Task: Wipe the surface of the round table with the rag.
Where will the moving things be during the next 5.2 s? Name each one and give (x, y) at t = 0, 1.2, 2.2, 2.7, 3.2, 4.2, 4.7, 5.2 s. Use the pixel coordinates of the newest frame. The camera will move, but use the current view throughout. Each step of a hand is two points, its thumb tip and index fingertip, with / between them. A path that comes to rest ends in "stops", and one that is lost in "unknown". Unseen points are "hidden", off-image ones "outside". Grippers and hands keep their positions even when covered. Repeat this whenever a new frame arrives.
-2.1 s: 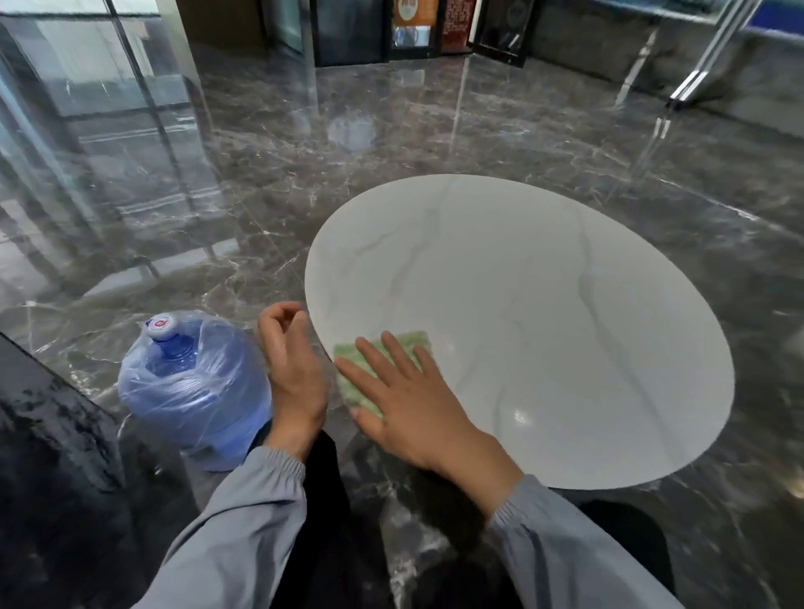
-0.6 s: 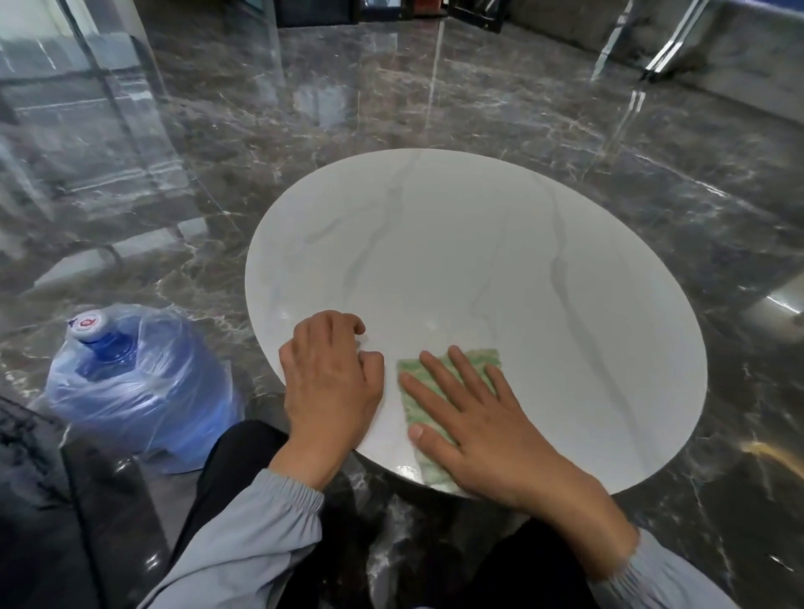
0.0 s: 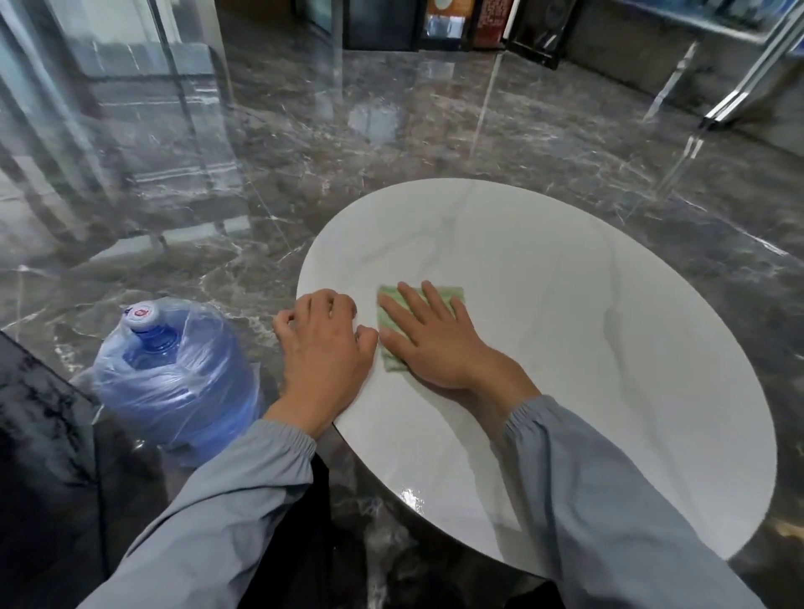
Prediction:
green rag: (421, 326) (389, 260) (377, 207) (417, 233) (575, 514) (582, 514) (560, 389) (569, 533)
left hand: (357, 326)/(347, 321) (357, 328)/(350, 319) (361, 328)/(352, 321) (357, 325)/(350, 322) (367, 337)/(361, 325) (451, 400)/(444, 389) stops
right hand: (385, 328)/(383, 293) (356, 263)/(358, 238) (348, 204)/(351, 190) (388, 230)/(394, 210) (534, 521)/(518, 451) (536, 515)/(534, 446) (519, 382)/(528, 343) (520, 532)/(524, 461)

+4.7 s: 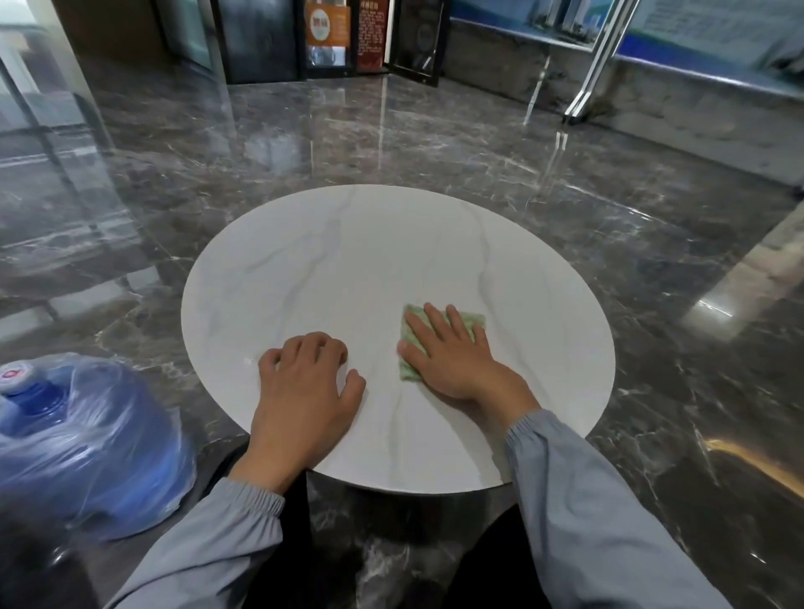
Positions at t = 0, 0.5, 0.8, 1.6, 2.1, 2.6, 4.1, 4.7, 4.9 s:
green rag: (442, 343) (450, 450) (504, 366) (569, 376) (452, 403) (577, 314) (527, 285) (577, 375) (547, 433)
right hand: (405, 344)/(411, 311) (410, 462)/(407, 404) (469, 363)/(474, 328) (537, 370)/(541, 337) (420, 415)/(411, 367) (546, 310)/(554, 289) (504, 281)/(508, 262) (547, 367)/(551, 343) (516, 435)/(529, 387)

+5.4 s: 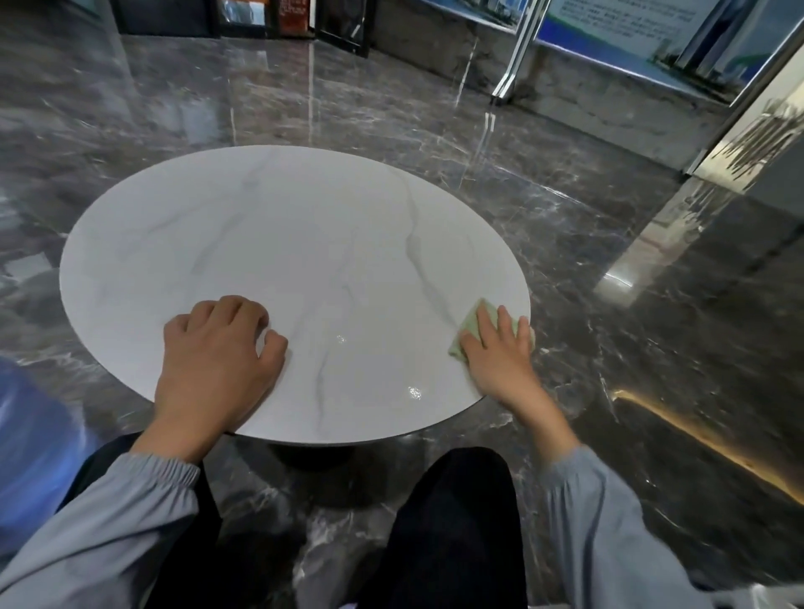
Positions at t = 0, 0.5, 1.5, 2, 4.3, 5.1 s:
green rag: (490, 335) (504, 350) (368, 413) (227, 392) (214, 422) (157, 402)
left hand: (268, 336)/(259, 331) (267, 335)/(259, 332) (226, 316)/(236, 302) (90, 368)/(86, 353) (212, 438)/(239, 387) (178, 408)/(194, 360)
right hand: (472, 335)/(462, 335) (480, 346)/(482, 318) (346, 455)/(320, 404) (203, 408)/(169, 354) (333, 388)/(334, 366) (266, 385)/(266, 365)

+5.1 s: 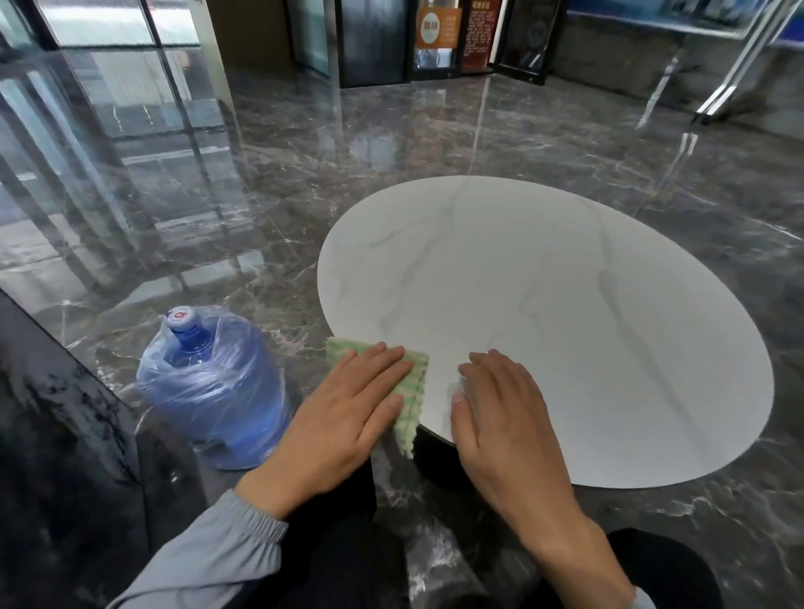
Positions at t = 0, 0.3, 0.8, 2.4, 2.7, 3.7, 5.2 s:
green rag: (379, 387) (343, 334) (349, 341) (359, 256) (426, 360) (422, 328) (641, 333)
left hand: (396, 396)/(407, 358) (362, 326)/(364, 298) (374, 339)/(368, 303) (384, 249)/(378, 229) (458, 377)/(468, 338) (376, 284)/(378, 265) (393, 292)/(390, 300)
right hand: (467, 396)/(464, 376) (449, 378)/(449, 359) (453, 378)/(454, 364) (444, 372)/(462, 349) (464, 369)/(470, 343) (408, 310)/(411, 281) (604, 317)/(627, 296)

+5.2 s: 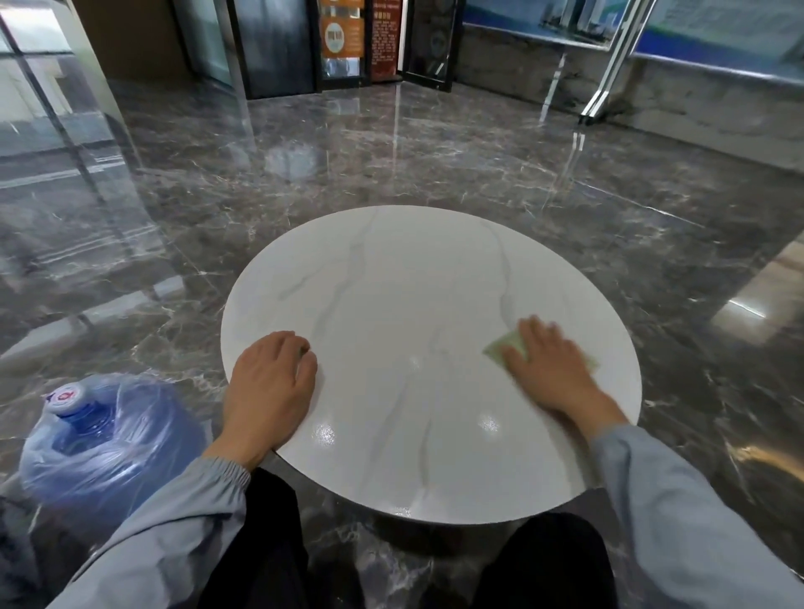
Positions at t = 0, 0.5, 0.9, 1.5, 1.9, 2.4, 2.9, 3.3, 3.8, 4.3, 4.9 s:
green rag: (538, 355) (417, 359) (436, 321) (453, 303) (438, 296) (297, 307) (395, 280) (350, 284) (336, 270) (398, 271) (465, 379)
left hand: (302, 355)/(302, 359) (301, 356)/(302, 358) (301, 354)/(297, 351) (299, 354)/(295, 343) (296, 355)/(290, 345) (290, 359)/(282, 355) (293, 362)/(288, 354) (292, 361)/(287, 359) (291, 362)/(286, 362) (291, 360)/(288, 360) (355, 352)/(352, 338)
right hand: (505, 346)/(524, 320) (387, 364)/(396, 324) (404, 320)/(420, 292) (421, 296)/(443, 277) (410, 293)/(426, 271) (265, 322)/(269, 290) (364, 279)/(380, 257) (322, 284)/(333, 260) (307, 273)/(317, 250) (371, 266)/(385, 248) (437, 380)/(445, 338)

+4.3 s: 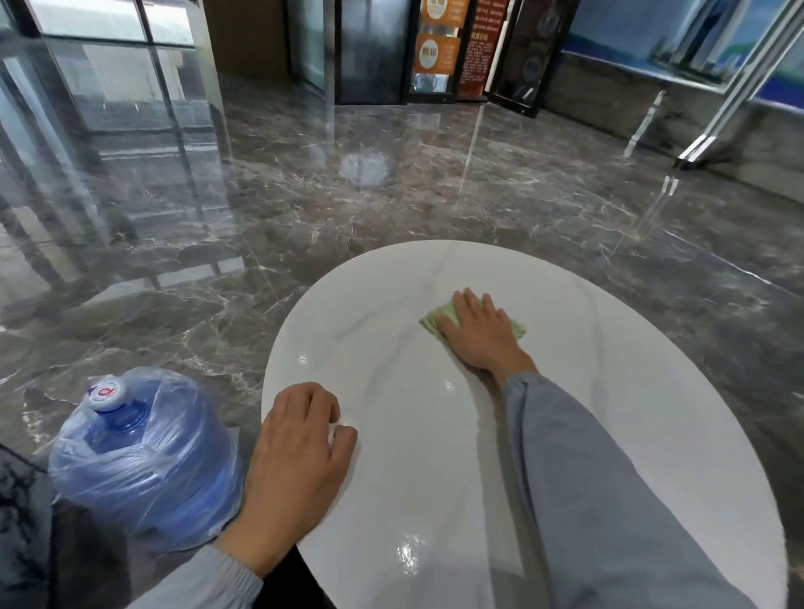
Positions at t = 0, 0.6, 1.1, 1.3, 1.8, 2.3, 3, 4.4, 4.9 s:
green rag: (471, 325) (545, 498) (609, 371) (495, 333) (685, 379) (622, 385) (594, 421) (718, 572) (723, 480)
left hand: (338, 427)/(334, 425) (413, 432)/(411, 407) (466, 409)/(469, 379) stops
right hand: (442, 315)/(459, 294) (509, 493)/(524, 433) (576, 354)/(601, 337) (468, 327)/(488, 304) (651, 355)/(680, 353) (593, 371)/(613, 348) (567, 413)/(581, 376) (691, 552)/(729, 520) (682, 455)/(710, 436)

